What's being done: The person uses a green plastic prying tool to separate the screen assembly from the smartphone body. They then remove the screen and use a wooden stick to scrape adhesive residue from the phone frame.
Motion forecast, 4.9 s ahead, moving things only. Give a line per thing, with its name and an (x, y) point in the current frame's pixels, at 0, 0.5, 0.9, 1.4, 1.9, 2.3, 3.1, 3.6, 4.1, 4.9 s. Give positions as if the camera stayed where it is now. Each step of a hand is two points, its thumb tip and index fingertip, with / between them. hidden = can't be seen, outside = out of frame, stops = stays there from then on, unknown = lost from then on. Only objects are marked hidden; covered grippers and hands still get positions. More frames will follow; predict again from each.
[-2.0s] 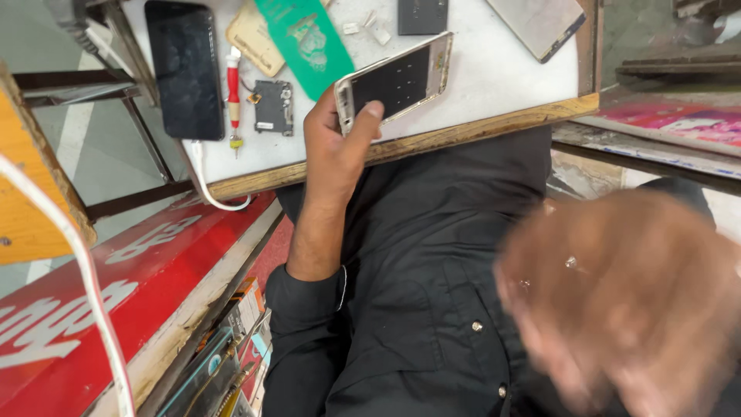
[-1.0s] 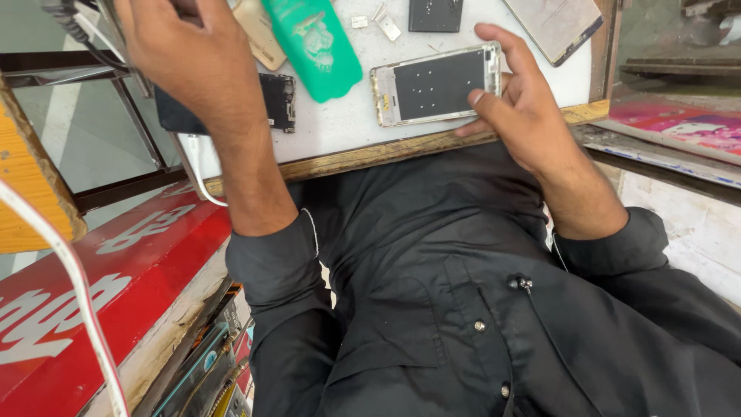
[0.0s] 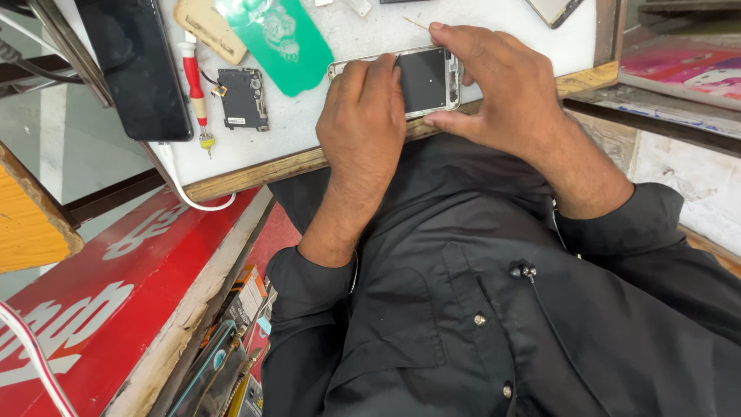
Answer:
white smartphone frame with black inner panel: (394, 85) (396, 84) (395, 84) (399, 80) (399, 70) (400, 68) (395, 63) (393, 60) (393, 54) (396, 48)
left hand: (399, 71)/(389, 53) (404, 65)/(397, 56) (400, 61)/(392, 63) (395, 60)/(389, 59) (389, 52)/(380, 51) (392, 42)/(384, 44) (358, 30)/(350, 33) (376, 32)/(370, 32) (396, 33)/(392, 31) (353, 16)/(344, 18)
right hand: (431, 125)/(438, 31) (430, 126)/(439, 36) (427, 126)/(439, 40) (431, 119)/(442, 37) (428, 110)/(447, 34) (428, 107)/(450, 39) (430, 105)/(456, 57) (428, 104)/(460, 61) (435, 98)/(464, 59) (438, 97)/(471, 59)

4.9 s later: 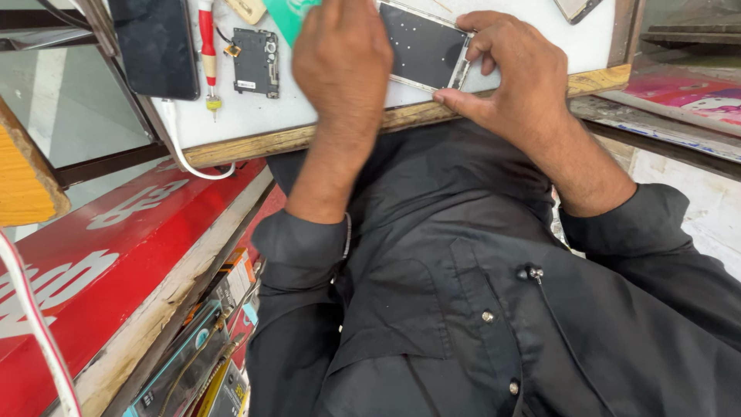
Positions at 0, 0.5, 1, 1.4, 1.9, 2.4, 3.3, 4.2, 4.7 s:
white smartphone frame with black inner panel: (411, 43) (410, 45) (409, 41) (411, 49) (411, 49) (411, 49) (411, 54) (404, 56) (398, 59)
small thin metal blade: hidden hidden hidden (417, 88) (412, 89) (410, 106) (368, 28) hidden hidden
left hand: (370, 8)/(362, 9) (367, 7)/(357, 4) outside (371, 87)/(377, 78) (409, 112)/(403, 90) (392, 102)/(393, 98) (371, 45)/(365, 29) (360, 18)/outside (366, 30)/(357, 7)
right hand: (446, 98)/(482, 62) (444, 97)/(481, 63) (444, 91)/(477, 55) (432, 108)/(437, 84) (427, 119)/(430, 113) (415, 108)/(423, 97) (441, 100)/(460, 43) (432, 117)/(463, 93) (429, 124)/(459, 97)

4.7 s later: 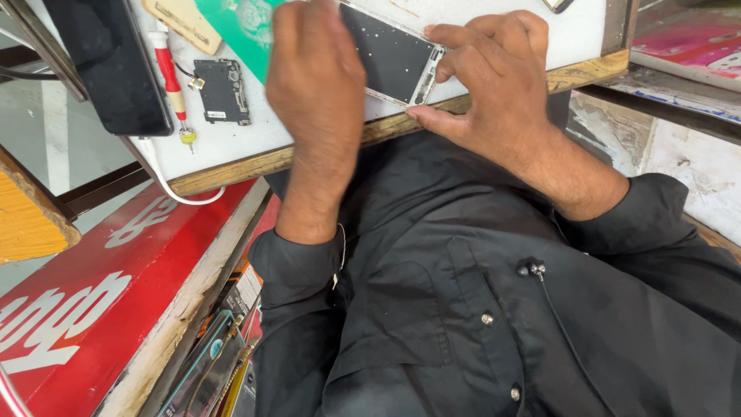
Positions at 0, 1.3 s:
left hand: (343, 21)/outside (365, 32)/(362, 20)
right hand: (422, 113)/(450, 82) (428, 110)/(420, 73)

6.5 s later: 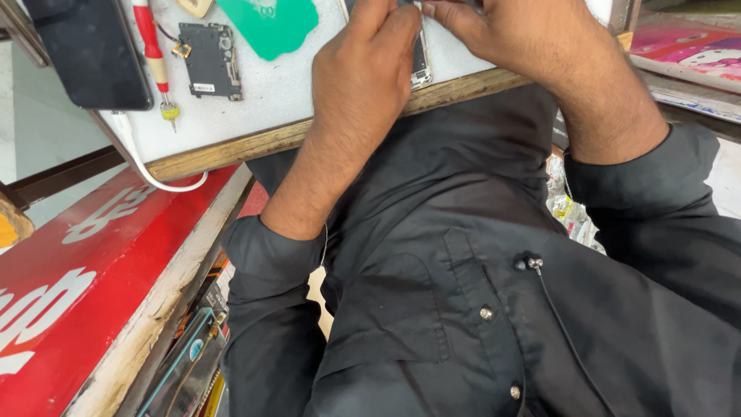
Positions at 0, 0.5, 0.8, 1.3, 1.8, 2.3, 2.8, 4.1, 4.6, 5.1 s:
white smartphone frame with black inner panel: hidden hidden hidden (413, 15) (428, 18) (390, 17) (359, 26) (350, 43) (353, 40) (349, 45)
small thin metal blade: hidden hidden hidden hidden hidden (398, 51) hidden outside hidden hidden
left hand: (415, 28)/(414, 16) (421, 95)/(430, 80) (415, 82)/(423, 72) (399, 69)/(396, 60) (372, 93)/(370, 86) (393, 61)/(395, 55) (362, 19)/(352, 14) (407, 6)/outside (415, 3)/outside (415, 23)/(417, 7)

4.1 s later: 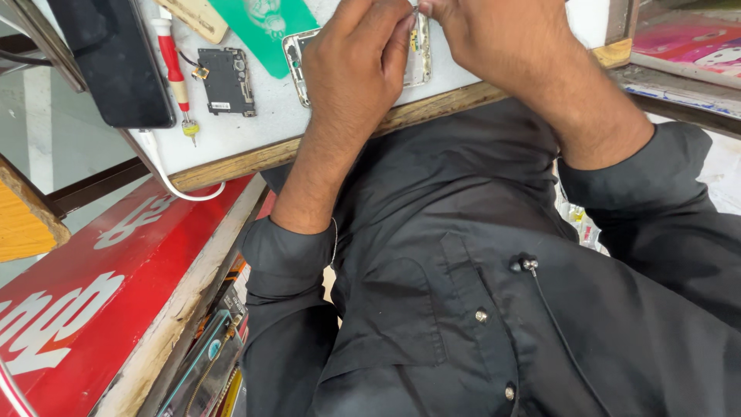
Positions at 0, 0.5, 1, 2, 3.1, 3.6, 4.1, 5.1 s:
left hand: (411, 19)/(405, 6) (419, 16)/outside (419, 36)/(421, 20) (406, 46)/(420, 26) (408, 47)/(419, 31) (404, 41)/(414, 24) (402, 60)/(415, 51) (414, 69)/(424, 57)

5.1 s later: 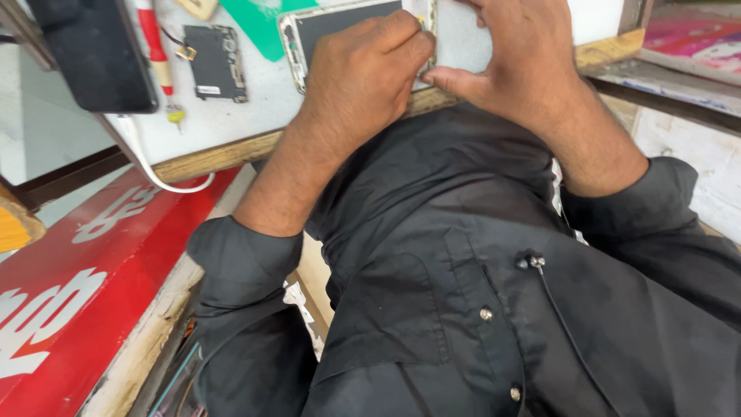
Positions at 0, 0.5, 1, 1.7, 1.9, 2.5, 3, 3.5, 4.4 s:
left hand: (414, 56)/(426, 43) (420, 68)/(425, 62) (420, 65)/(428, 52) (423, 73)/(427, 63) (422, 74)/(427, 63) (421, 74)/(427, 66) (422, 74)/(427, 66) (421, 73)/(426, 71) (415, 66)/(427, 55)
right hand: (441, 79)/(468, 9) (443, 77)/(468, 7) (441, 81)/outside (444, 80)/(450, 1) (447, 78)/(456, 4) (450, 74)/(457, 3) (461, 71)/(454, 6) (487, 35)/(444, 27) (466, 54)/(443, 30)

